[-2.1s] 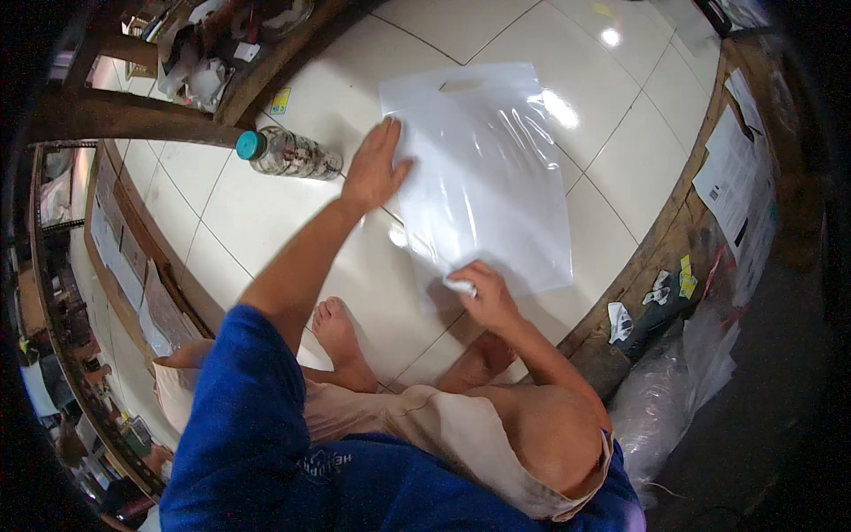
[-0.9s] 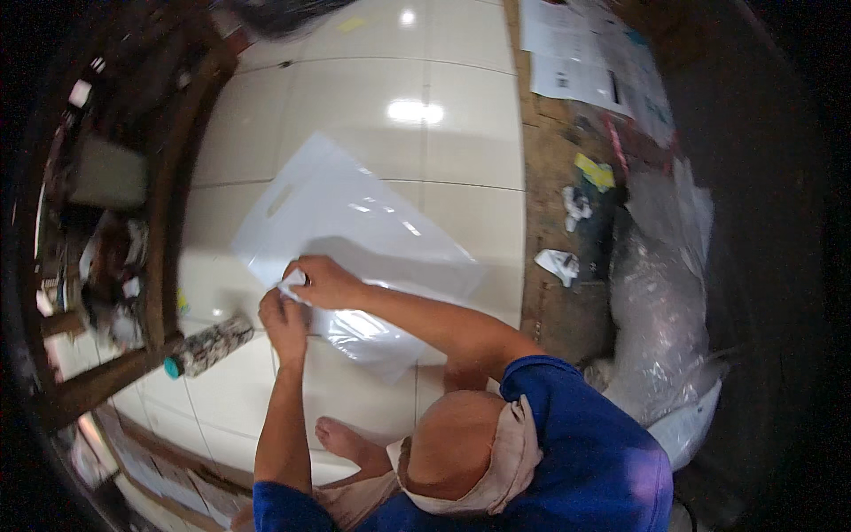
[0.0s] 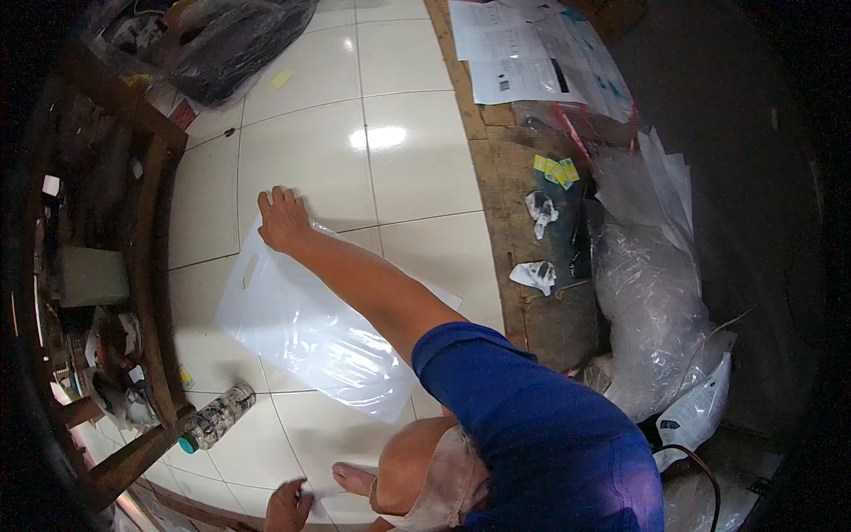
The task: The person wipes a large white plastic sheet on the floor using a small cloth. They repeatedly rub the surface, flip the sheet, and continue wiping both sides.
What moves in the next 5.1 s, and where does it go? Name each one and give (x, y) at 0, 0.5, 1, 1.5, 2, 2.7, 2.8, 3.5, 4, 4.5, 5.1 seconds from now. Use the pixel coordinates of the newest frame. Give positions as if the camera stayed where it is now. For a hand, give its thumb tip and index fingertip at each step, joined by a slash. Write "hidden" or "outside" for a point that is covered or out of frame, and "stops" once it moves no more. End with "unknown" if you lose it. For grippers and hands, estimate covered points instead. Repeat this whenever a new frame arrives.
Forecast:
plain white plastic bag: (332, 319) (331, 324) (486, 134) (651, 149) (559, 123) (411, 120) (412, 171) (507, 108) (664, 160) (664, 201) (662, 198)
small white cloth: (299, 452) (293, 516) (272, 478) (270, 469) (273, 462) (271, 468) (283, 463) (268, 458) (278, 449) (270, 453) (282, 449)
left hand: (309, 497)/(302, 480) (285, 519)/(277, 507) (260, 480)/(254, 466) (262, 461)/(257, 444) (262, 459)/(259, 444) (259, 461)/(256, 443) (266, 459)/(264, 440) (254, 449)/(252, 431) (260, 443)/(259, 426) (259, 443)/(256, 423) (271, 438)/(265, 416)
right hand: (269, 223)/(267, 199) (272, 230)/(270, 219) (592, 105)/(589, 103) (717, 227)/(724, 225) (650, 7)/outside (522, 101)/(505, 109) (521, 49)/(510, 79) (664, 101)/(647, 86) (715, 250)/(717, 247) (703, 291)/(709, 297) (595, 265)/(601, 245)

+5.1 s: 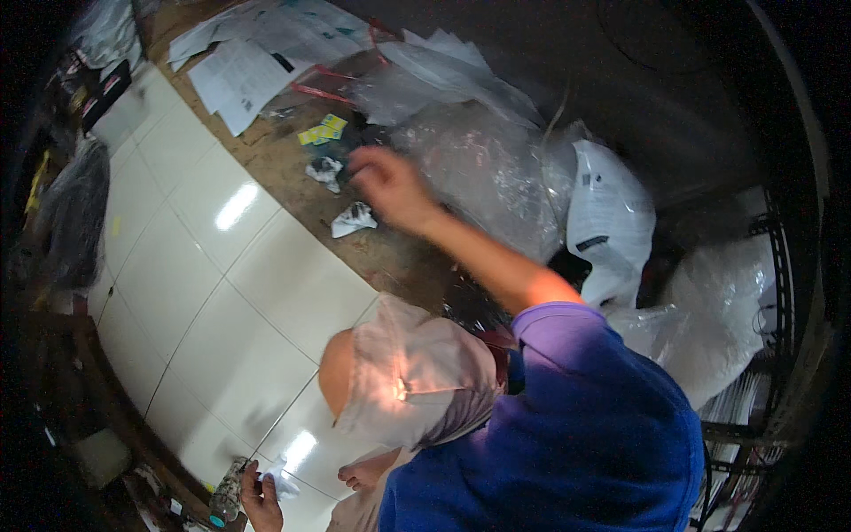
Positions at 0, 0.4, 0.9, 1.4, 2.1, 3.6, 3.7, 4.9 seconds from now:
printed white plastic bag: (609, 219) (609, 219) (609, 219) (609, 219) (618, 235) (239, 324) stops
small white cloth: (281, 481) (249, 399) (293, 335) (413, 271) (416, 263) stops
ink-stained white cloth: (352, 221) (352, 221) (352, 221) (352, 221) (352, 221) (352, 221) (352, 221) (273, 342)
left hand: (267, 478)/(255, 464) (226, 400)/(209, 375) (259, 400)/(245, 374) (264, 405)/(265, 387) (260, 403)/(254, 384) (280, 409)/(253, 405) (279, 408)/(253, 405) (265, 348)/(266, 344)
right hand: (363, 177)/(358, 160) (244, 373)/(219, 337) (289, 328)/(280, 318) (415, 262)/(410, 248) (575, 156)/(595, 137) (318, 393)/(301, 384) (313, 380)/(298, 370) (275, 337)/(267, 325)

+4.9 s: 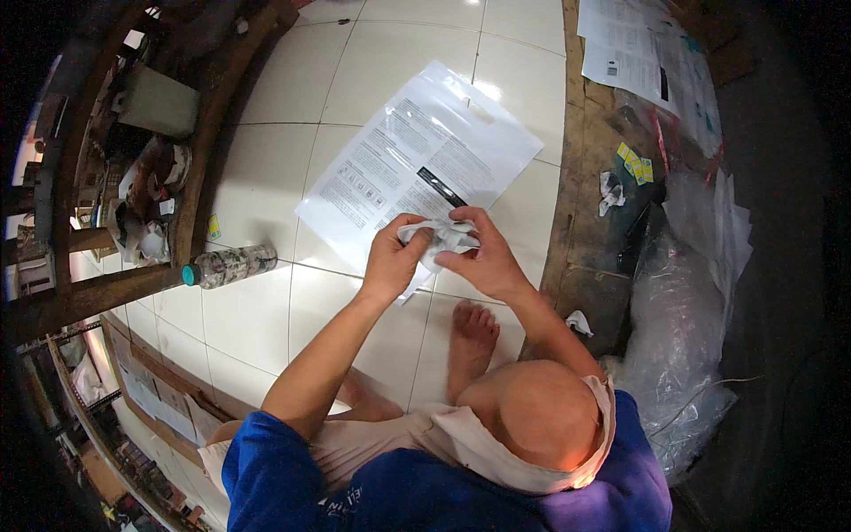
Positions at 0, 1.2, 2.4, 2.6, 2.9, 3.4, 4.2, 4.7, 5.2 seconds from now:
ink-stained white cloth: (441, 238) (444, 269) (440, 291) (436, 297) (439, 303) (451, 297) (251, 190) (245, 204) (258, 201)
plastic bottle with teal cap: (231, 265) (231, 265) (231, 265) (231, 265) (231, 265) (231, 265) (208, 250) (197, 275) (185, 279)
left hand: (429, 233)/(431, 229) (433, 277)/(438, 269) (429, 286)/(433, 286) (427, 288)/(431, 285) (427, 291)/(430, 283) (296, 344)/(291, 327) (246, 246)/(213, 229) (240, 269)/(201, 237) (226, 268)/(195, 230)
right hand: (450, 238)/(453, 221) (458, 258)/(452, 239) (434, 286)/(438, 274) (436, 294)/(436, 283) (437, 299)/(433, 293) (438, 291)/(430, 284) (248, 206)/(239, 188) (241, 209)/(238, 191) (258, 203)/(255, 191)

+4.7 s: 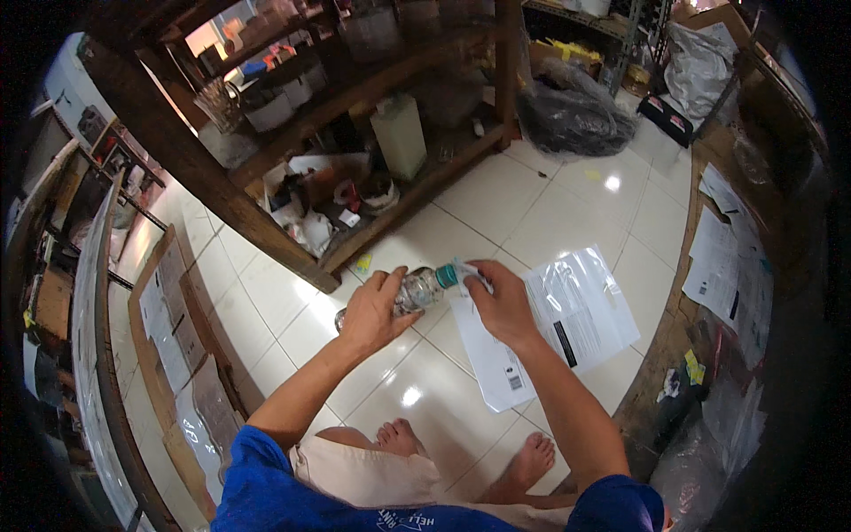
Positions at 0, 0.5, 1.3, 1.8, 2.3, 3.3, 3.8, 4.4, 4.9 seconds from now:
ink-stained white cloth: (468, 275) (471, 279) (474, 275) (476, 278) (487, 261) (608, 334) (615, 377) (572, 380) (518, 385)
plastic bottle with teal cap: (399, 295) (390, 290) (389, 264) (390, 266) (433, 263) hidden hidden hidden hidden
left hand: (415, 315)/(400, 269) (403, 306)/(407, 261) (392, 267)/(411, 242) (395, 267)/(415, 243) (434, 288)/(423, 243) (465, 103)/(450, 93) (463, 104)/(451, 93) (487, 379)/(486, 341) (487, 398)/(477, 353)
right hand: (469, 277)/(467, 263) (474, 281)/(471, 271) (474, 275)/(469, 265) (475, 277)/(469, 268) (493, 265)/(486, 252) (612, 333)/(606, 328) (616, 376)/(611, 371) (574, 381)/(571, 370) (521, 391)/(519, 380)

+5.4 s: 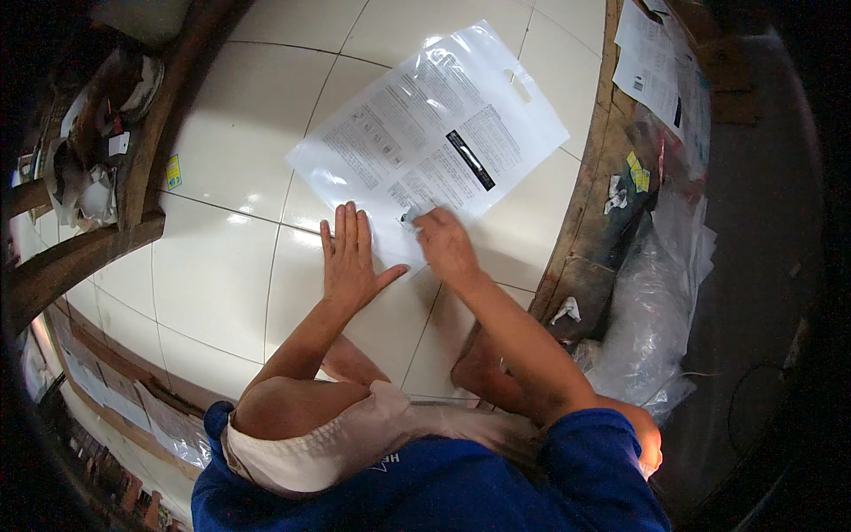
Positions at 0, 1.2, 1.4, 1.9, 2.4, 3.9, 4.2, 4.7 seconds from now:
ink-stained white cloth: (416, 217) (460, 181) (494, 154) (447, 158) (449, 160) (427, 146) (436, 131) (405, 154)
right hand: (425, 233)/(422, 222) (454, 207)/(453, 200) (489, 169)/(489, 159) (443, 183)/(441, 175) (443, 187)/(442, 180) (428, 163)/(426, 156) (440, 139)/(439, 134) (406, 171)/(404, 169)

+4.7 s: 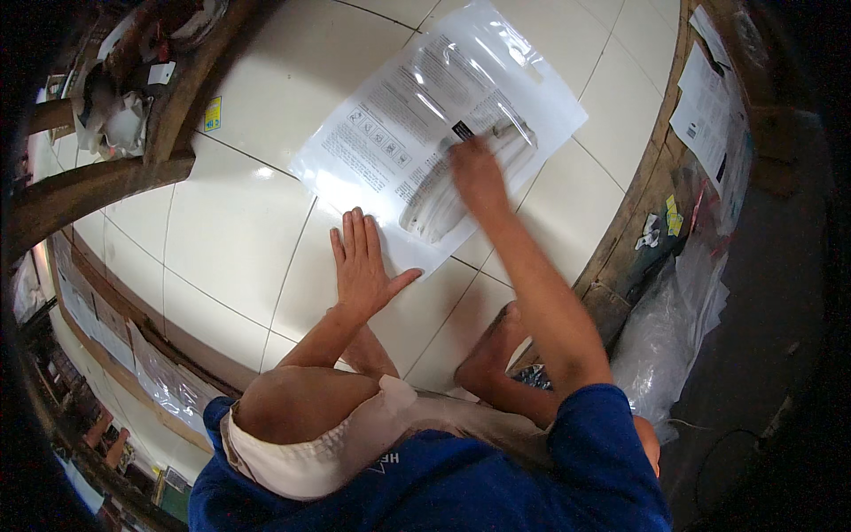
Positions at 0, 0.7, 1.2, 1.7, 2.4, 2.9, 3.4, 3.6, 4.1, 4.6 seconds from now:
ink-stained white cloth: (455, 146) (479, 120) (475, 103) (497, 95) (487, 131) (474, 158) (460, 143) (403, 162) (462, 94) (480, 75)
right hand: (452, 164)/(451, 161) (479, 137)/(479, 129) (472, 121)/(474, 114) (489, 106)/(490, 103) (485, 144)/(485, 133) (487, 163)/(486, 155) (466, 156)/(465, 146) (410, 181)/(408, 168) (461, 112)/(457, 106) (467, 93)/(471, 89)

